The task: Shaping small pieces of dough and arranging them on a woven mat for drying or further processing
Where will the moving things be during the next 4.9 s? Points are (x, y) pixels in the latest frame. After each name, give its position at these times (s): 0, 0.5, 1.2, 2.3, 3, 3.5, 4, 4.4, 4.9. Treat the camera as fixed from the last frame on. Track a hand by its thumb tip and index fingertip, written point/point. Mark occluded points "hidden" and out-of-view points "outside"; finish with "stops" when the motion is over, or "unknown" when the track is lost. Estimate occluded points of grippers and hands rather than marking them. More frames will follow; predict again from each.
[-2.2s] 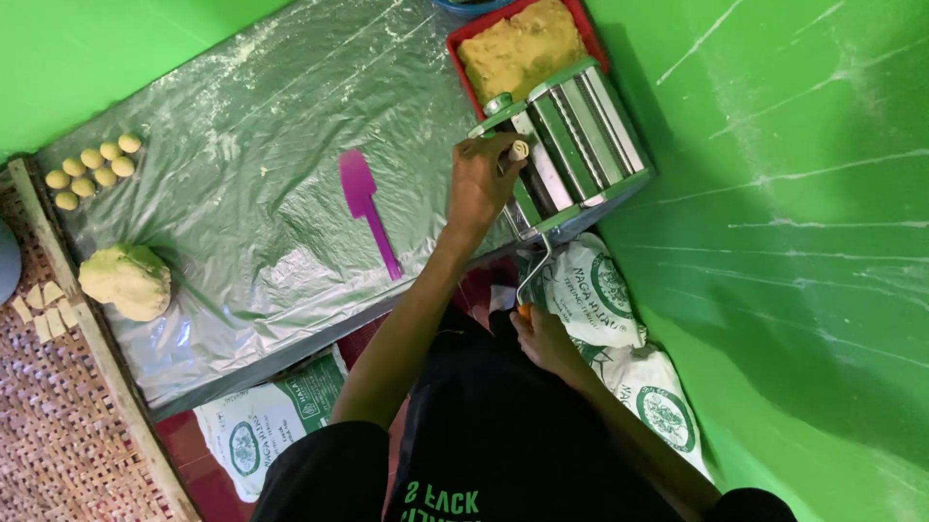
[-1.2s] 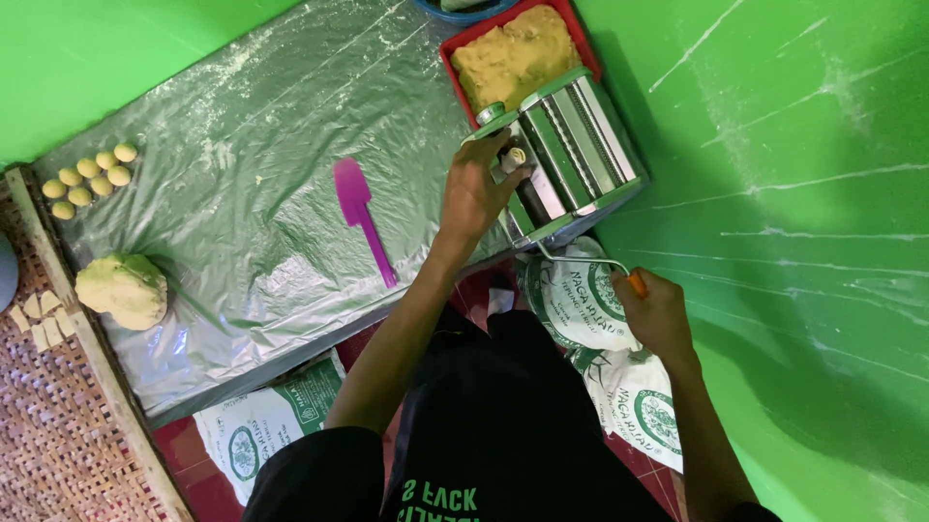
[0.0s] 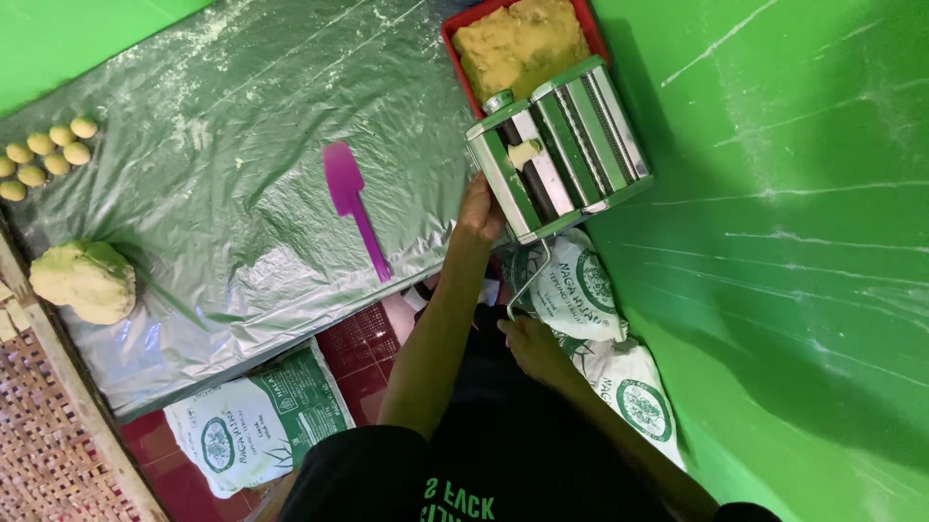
small dough piece / strip: (524, 152) (524, 152) (489, 176) (489, 180) (490, 181) (485, 175) (487, 169) (488, 163) (480, 164)
pasta machine crank with orange handle: (512, 319) (599, 315) (586, 269) (634, 293) (558, 282) (547, 319) (668, 254) (605, 249) (545, 291)
left hand: (493, 163)/(506, 162) (494, 171)/(499, 166) (475, 165)/(487, 164) (485, 185)/(483, 171) (481, 186)/(481, 170) (474, 184)/(469, 169) (475, 181)/(468, 169) (472, 175)/(466, 164) (444, 181)/(439, 169)
right hand: (502, 326)/(511, 352) (582, 315)/(599, 345) (580, 271)/(585, 293) (612, 295)/(631, 323) (548, 286)/(552, 306) (521, 322)/(548, 350) (644, 259)/(663, 289) (591, 252)/(601, 274) (524, 298)/(546, 321)

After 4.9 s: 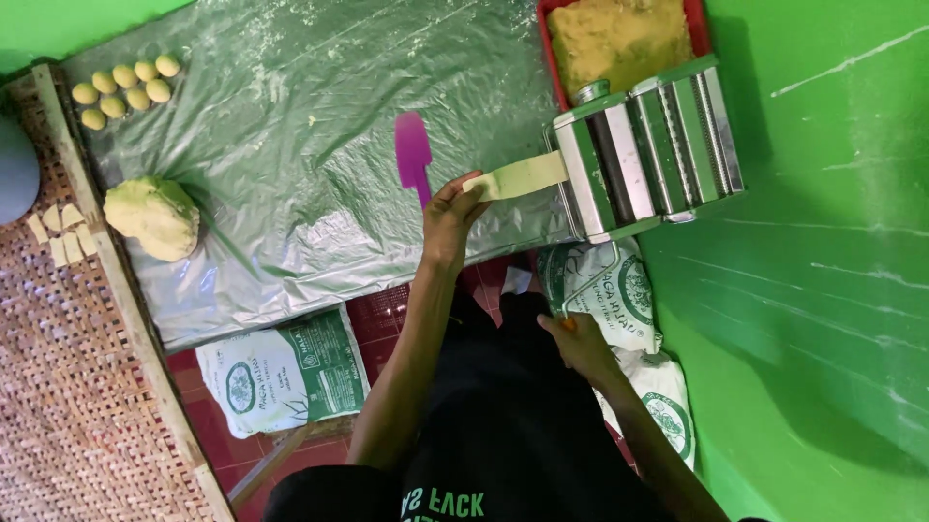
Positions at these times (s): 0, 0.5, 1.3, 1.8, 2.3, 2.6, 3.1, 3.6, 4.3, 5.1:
small dough piece / strip: (518, 178) (517, 199) (431, 230) (296, 271) (244, 256) (220, 259) stops
pasta machine crank with orange handle: (568, 320) (711, 329) (648, 329) stops
purple plastic spatula: (420, 180) (420, 180) (420, 180) (420, 180) (420, 180) (420, 180) (438, 204) (383, 221) (372, 224) (370, 223)
left hand: (479, 191)/(475, 177) (489, 203)/(495, 191) (454, 224)/(458, 205) (312, 276)/(317, 260) (277, 260)/(279, 247) (263, 266)/(254, 249) (336, 234)/(318, 208) (347, 231)/(329, 202) stops
right hand: (543, 320)/(561, 347) (700, 310)/(706, 348) (534, 269)/(495, 277) (429, 221)/(422, 223) (352, 195)/(364, 193) (393, 202)/(386, 186) (431, 227)/(439, 213) (384, 243)/(394, 239) (378, 252)/(385, 241) (369, 245)/(383, 242)

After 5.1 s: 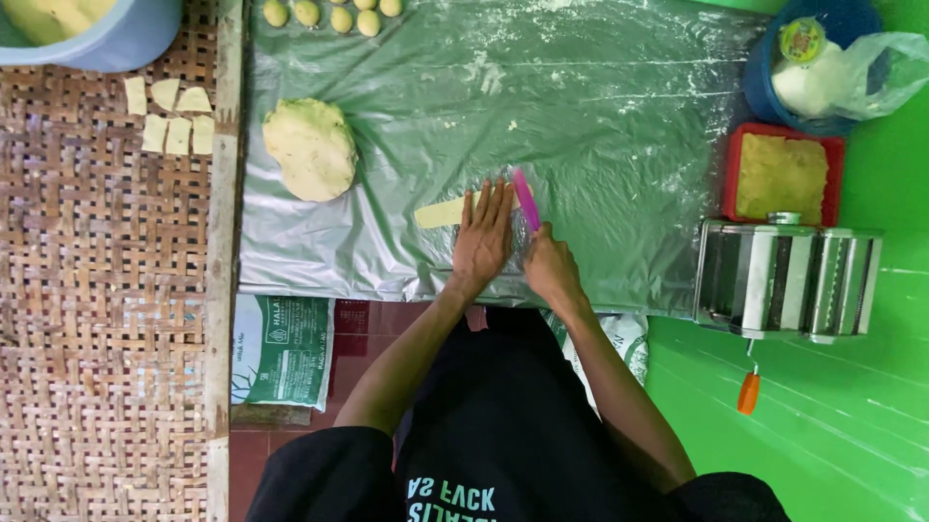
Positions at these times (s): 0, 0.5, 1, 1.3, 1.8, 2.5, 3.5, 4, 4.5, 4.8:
purple plastic spatula: (533, 219) (547, 238) (527, 229) (524, 224) (523, 221) (523, 223) (522, 222) (525, 220) (535, 244) (541, 242)
left hand: (509, 222)/(511, 184) (502, 217)/(494, 181) (501, 212)/(499, 184) (502, 212)/(500, 185) (504, 209)/(500, 183) (508, 208)/(501, 182) (505, 210)/(500, 181) (488, 210)/(483, 182) (489, 210)/(487, 187) (490, 212)/(487, 188)
right hand: (536, 240)/(538, 240) (551, 256)/(553, 257) (531, 245)/(533, 246) (526, 240)/(528, 245) (526, 240)/(529, 244) (527, 240)/(527, 241) (526, 239)/(526, 243) (530, 243)/(530, 243) (539, 270)/(541, 268) (544, 265)/(545, 266)

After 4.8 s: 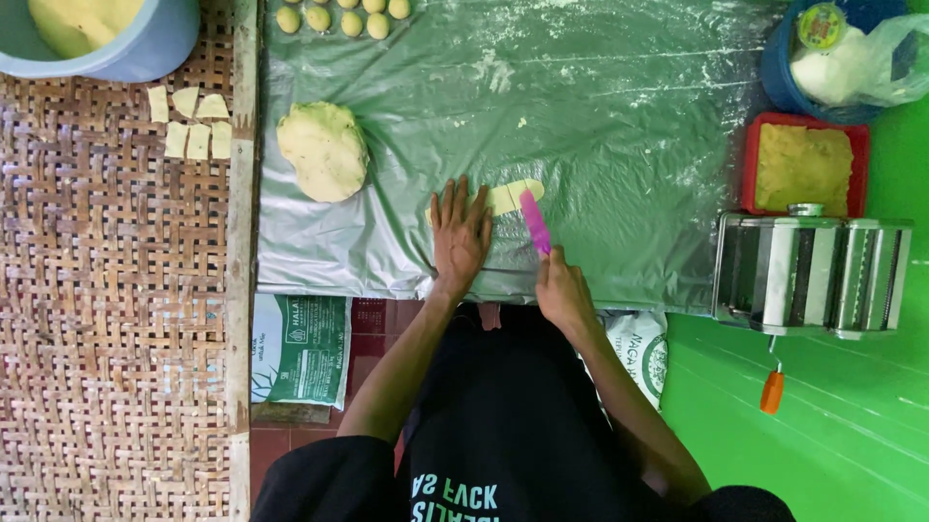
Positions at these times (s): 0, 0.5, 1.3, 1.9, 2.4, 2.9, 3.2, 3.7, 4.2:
purple plastic spatula: (541, 239) (525, 221) (528, 224) (526, 225) (532, 242) (505, 225) stops
right hand: (544, 263)/(546, 263) (526, 242)/(527, 246) (531, 243)/(534, 248) (527, 248)/(530, 249) (534, 266)/(534, 266) (508, 242)/(510, 246) stops

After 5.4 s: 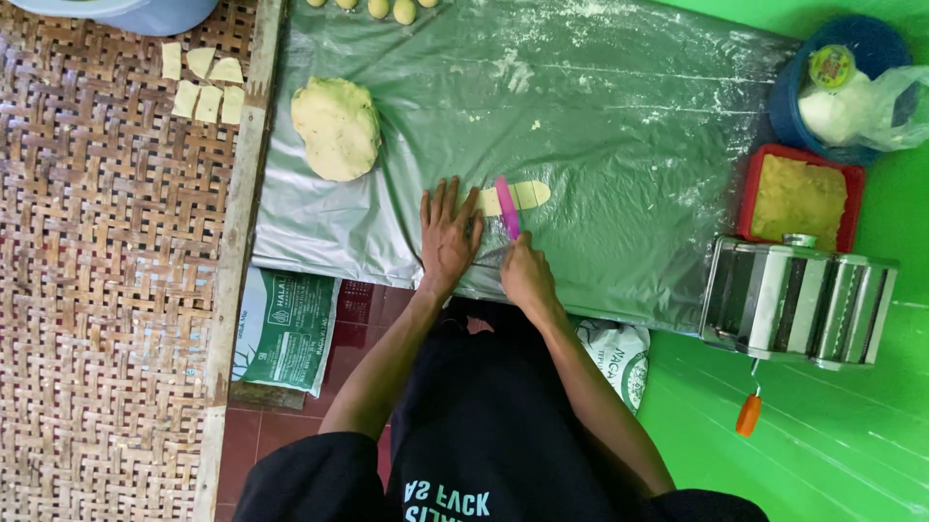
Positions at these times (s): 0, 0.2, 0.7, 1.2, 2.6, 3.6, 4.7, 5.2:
purple plastic spatula: (512, 228) (508, 211) (524, 250) (494, 229) (491, 226) (506, 259) (478, 235) (476, 232)
left hand: (478, 210)/(477, 188) (478, 209)/(476, 188) (478, 208)/(475, 187) (476, 208)/(474, 187) (473, 208)/(475, 192) (460, 215)/(463, 195) stops
right hand: (511, 253)/(514, 251) (506, 235)/(508, 230) (523, 271)/(525, 273) (493, 250)/(498, 249) (494, 249)/(495, 248) (507, 280)/(512, 280) (478, 259)/(481, 255) (473, 258)/(480, 251)

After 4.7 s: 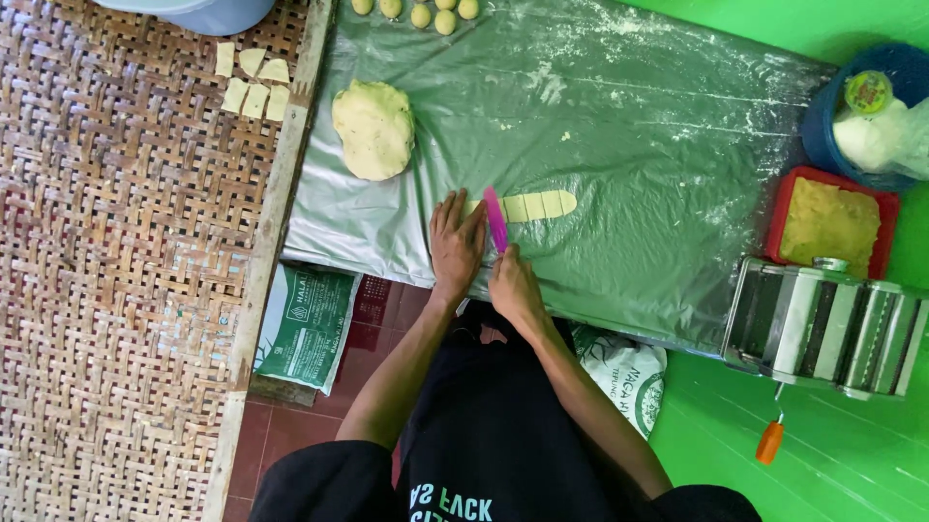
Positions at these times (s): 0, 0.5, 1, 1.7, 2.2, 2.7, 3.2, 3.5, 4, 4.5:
purple plastic spatula: (499, 239) (497, 237) (496, 229) (500, 238) (504, 249) (518, 273) (547, 236) (590, 234) (623, 225) (627, 200)
left hand: (483, 214)/(485, 203) (481, 215)/(484, 201) (481, 214)/(483, 203) (467, 218)/(470, 200) (466, 215)/(461, 199) (462, 213)/(458, 203) (466, 213)/(462, 209) (470, 213)/(466, 209) (478, 207)/(476, 203) (487, 195)/(485, 191)
right hand: (498, 263)/(500, 260) (492, 262)/(500, 256) (491, 256)/(498, 251) (497, 265)/(505, 257) (502, 280)/(511, 269) (517, 297)/(523, 302) (539, 258)/(539, 263) (588, 251)/(589, 256) (622, 235)/(628, 239) (611, 200)/(617, 192)

